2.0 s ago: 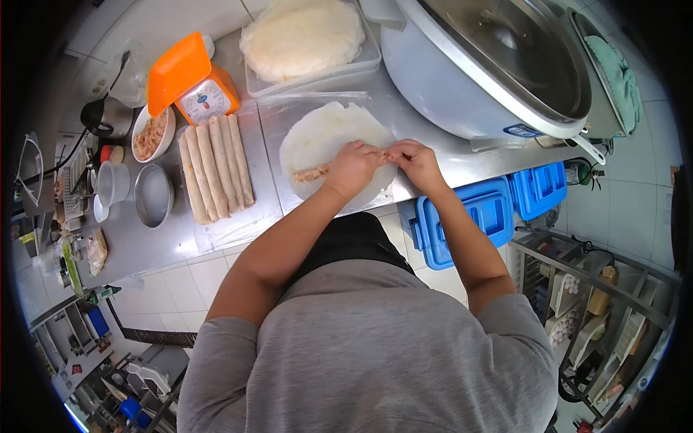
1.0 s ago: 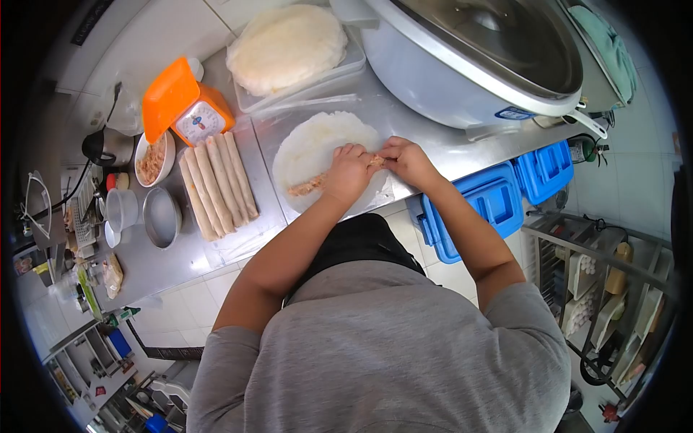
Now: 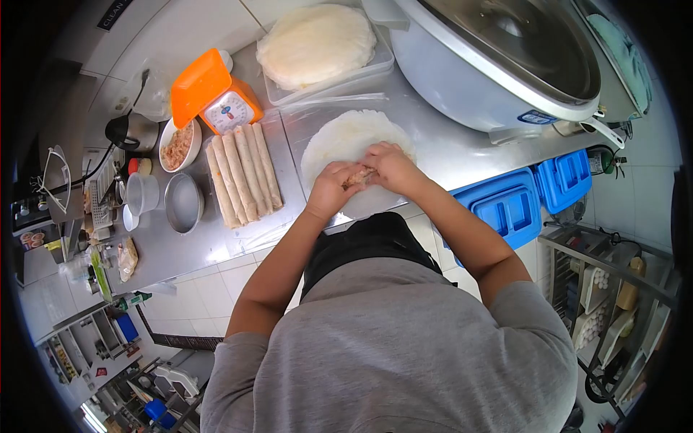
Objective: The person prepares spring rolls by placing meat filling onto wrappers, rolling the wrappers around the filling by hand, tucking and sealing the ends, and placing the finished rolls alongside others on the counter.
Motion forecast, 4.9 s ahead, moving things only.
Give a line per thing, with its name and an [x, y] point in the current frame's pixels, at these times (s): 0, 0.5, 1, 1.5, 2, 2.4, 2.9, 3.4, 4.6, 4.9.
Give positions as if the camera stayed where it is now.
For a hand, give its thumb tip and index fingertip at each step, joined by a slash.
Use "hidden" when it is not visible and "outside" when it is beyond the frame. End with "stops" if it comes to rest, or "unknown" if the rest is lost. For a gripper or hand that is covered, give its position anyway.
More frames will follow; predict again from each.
thin white spring roll wrapper / spring roll: [358, 160] [358, 160] [358, 160] [358, 160] [358, 160] [358, 160] [353, 164] [353, 148] [340, 153] [284, 173]
strip of pink meat filling: [362, 174] [357, 174] [351, 175] [344, 175] [345, 171] [353, 171] [352, 175] hidden hidden hidden
left hand: [362, 182]/[361, 170] [352, 184]/[348, 169] [324, 187]/[320, 175] [320, 184]/[316, 171] [328, 179]/[326, 170] [362, 176]/[362, 168] [335, 211]/[333, 201] [316, 152]/[318, 142] [328, 124]/[350, 116] [252, 185]/[257, 169]
right hand: [368, 179]/[363, 169] [357, 182]/[354, 174] [344, 182]/[341, 174] [330, 178]/[331, 166] [360, 167]/[359, 162] [374, 178]/[369, 163] [398, 195]/[395, 186] [387, 140]/[388, 132] [354, 175]/[354, 162] [205, 154]/[202, 141]

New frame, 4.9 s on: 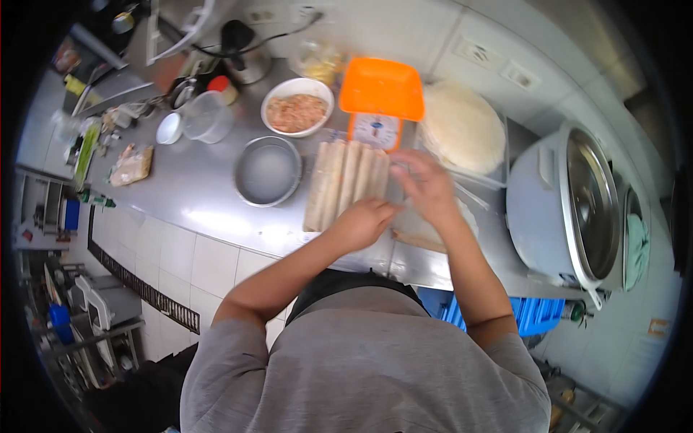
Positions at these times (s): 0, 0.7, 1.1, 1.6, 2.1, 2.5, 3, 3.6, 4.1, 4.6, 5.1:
thin white spring roll wrapper / spring roll: [422, 228] [422, 228] [422, 228] [431, 222] [432, 224] [440, 232] stops
left hand: [389, 221]/[400, 210] [233, 243]/[236, 231] [314, 238]/[325, 229] [396, 230]/[400, 220] [394, 230]/[397, 221] [394, 237]/[398, 228] stops
right hand: [394, 173]/[395, 157] [283, 125]/[264, 145] [480, 187]/[438, 175] [440, 230]/[463, 206] [440, 225]/[460, 199] [457, 223]/[476, 199] [478, 233]/[491, 222] [441, 218]/[444, 199] [489, 188]/[490, 187] [407, 215]/[419, 188] [412, 245]/[426, 211]

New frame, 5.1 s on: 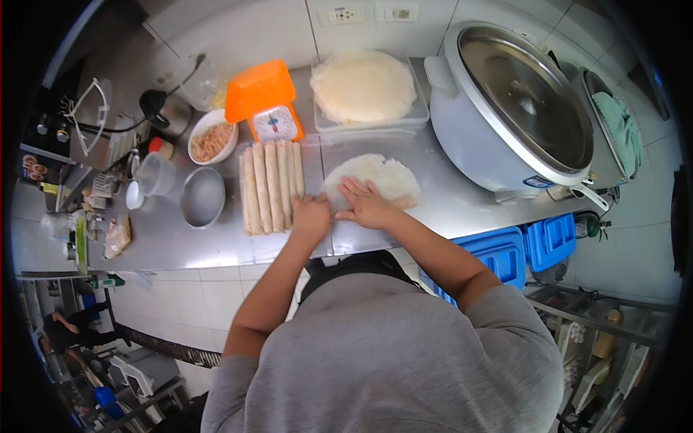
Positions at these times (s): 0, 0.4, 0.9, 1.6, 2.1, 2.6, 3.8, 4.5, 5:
thin white spring roll wrapper / spring roll: [371, 187] [369, 189] [374, 203] [371, 195] [368, 195] [371, 195] [365, 167] [278, 170] [197, 198]
left hand: [325, 215]/[326, 202] [364, 215]/[360, 198] [352, 224]/[349, 215] [358, 216]/[368, 205] [363, 214]/[370, 202] [363, 205]/[366, 198] [352, 179]/[357, 159] [316, 159]/[311, 168] [228, 204]/[227, 205]
right hand: [342, 213]/[348, 176] [381, 214]/[380, 197] [402, 223]/[401, 219] [399, 213]/[389, 205] [388, 212]/[386, 203] [385, 205]/[382, 198] [382, 173]/[370, 161] [294, 229]/[285, 174] [176, 208]/[180, 178]

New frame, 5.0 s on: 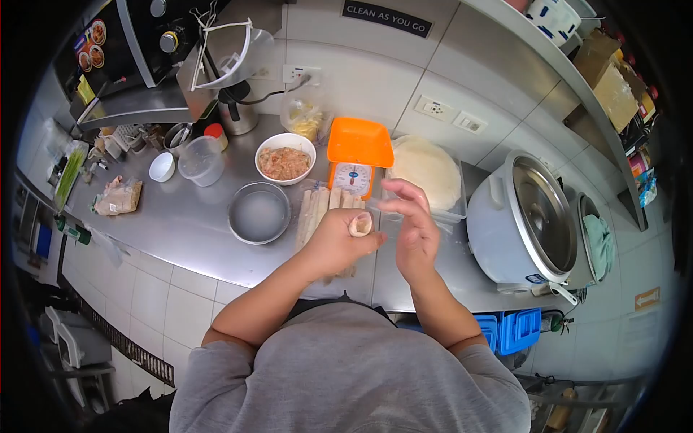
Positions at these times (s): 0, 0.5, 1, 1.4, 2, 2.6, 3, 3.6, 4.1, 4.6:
thin white spring roll wrapper / spring roll: [360, 225] [332, 226] [316, 217] [330, 223] [338, 187] [319, 202] [324, 221] [316, 218] [338, 205] [343, 227]
thin round white wrapper: hidden hidden hidden hidden hidden hidden hidden hidden [368, 162] [416, 169]
left hand: [378, 242]/[372, 242] [335, 236]/[319, 237] [315, 224]/[306, 222] [320, 233]/[322, 228] [318, 256]/[303, 174] [310, 194]/[300, 195] [313, 232]/[307, 227] [309, 225]/[307, 219] [316, 147]/[314, 134] [341, 256]/[343, 223]
right hand: [404, 235]/[382, 206] [346, 209]/[315, 203] [310, 232]/[295, 204] [266, 256]/[285, 216] [321, 188]/[309, 196] [266, 233]/[282, 192] [294, 205]/[285, 200] [262, 240]/[275, 200] [309, 209]/[325, 184] [395, 199]/[403, 187]

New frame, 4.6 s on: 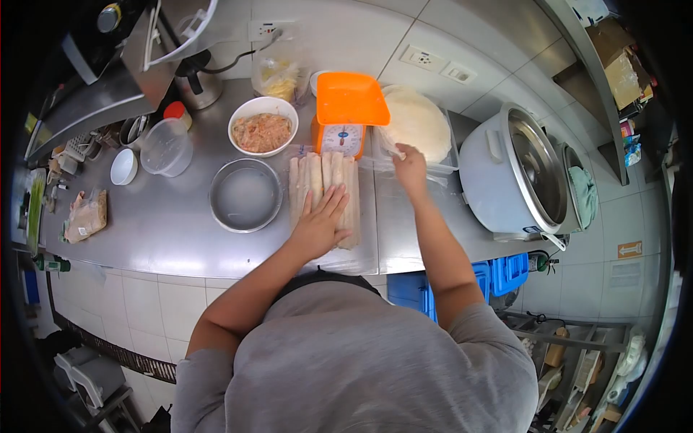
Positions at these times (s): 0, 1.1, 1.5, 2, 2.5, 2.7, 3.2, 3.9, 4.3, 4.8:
thin round white wrapper: [414, 126] [420, 125] [425, 125] [432, 125] [430, 122] [430, 120] [510, 81] [429, 214] [425, 220] [467, 210]
left hand: [347, 229]/[344, 193] [402, 224]/[401, 203] [417, 217]/[415, 201] [411, 168]/[406, 160] [403, 131]/[397, 126] [409, 134]/[408, 124] [414, 144]/[415, 128] [397, 212]/[402, 196] [398, 211]/[383, 196] [446, 202]/[455, 193]
right hand: [392, 158]/[398, 144] [410, 133]/[408, 134] [405, 141]/[408, 137] [397, 137]/[399, 133] [408, 126]/[406, 127] [414, 121]/[411, 121] [523, 81]/[518, 83] [439, 188]/[435, 178] [434, 225]/[433, 215] [460, 198]/[462, 188]

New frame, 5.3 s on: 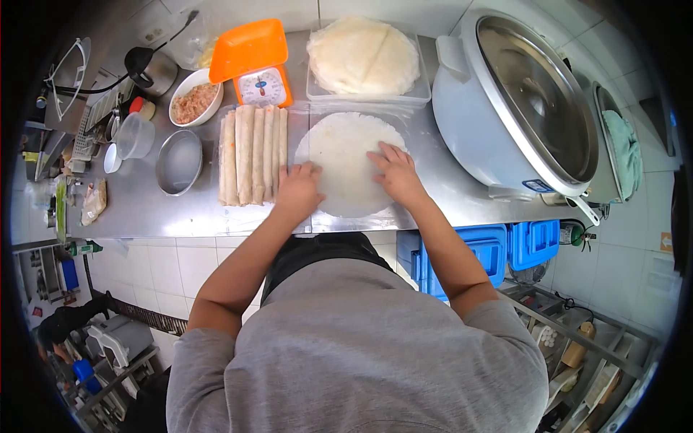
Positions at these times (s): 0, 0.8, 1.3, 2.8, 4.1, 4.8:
thin round white wrapper: [351, 163] [325, 161] stops
small handful of pink meat filling: hidden hidden [222, 93] [245, 49] [243, 51] [323, 167]
left hand: [319, 195]/[321, 169] [170, 217]/[168, 204] [143, 223]/[142, 213] [144, 223]/[142, 212] [171, 210]/[170, 197] [297, 199]/[292, 172]
right hand: [377, 176]/[372, 156] [203, 99]/[204, 92] [216, 87]/[221, 81] [241, 39]/[250, 29] [229, 39]/[236, 32] [324, 178]/[315, 164]

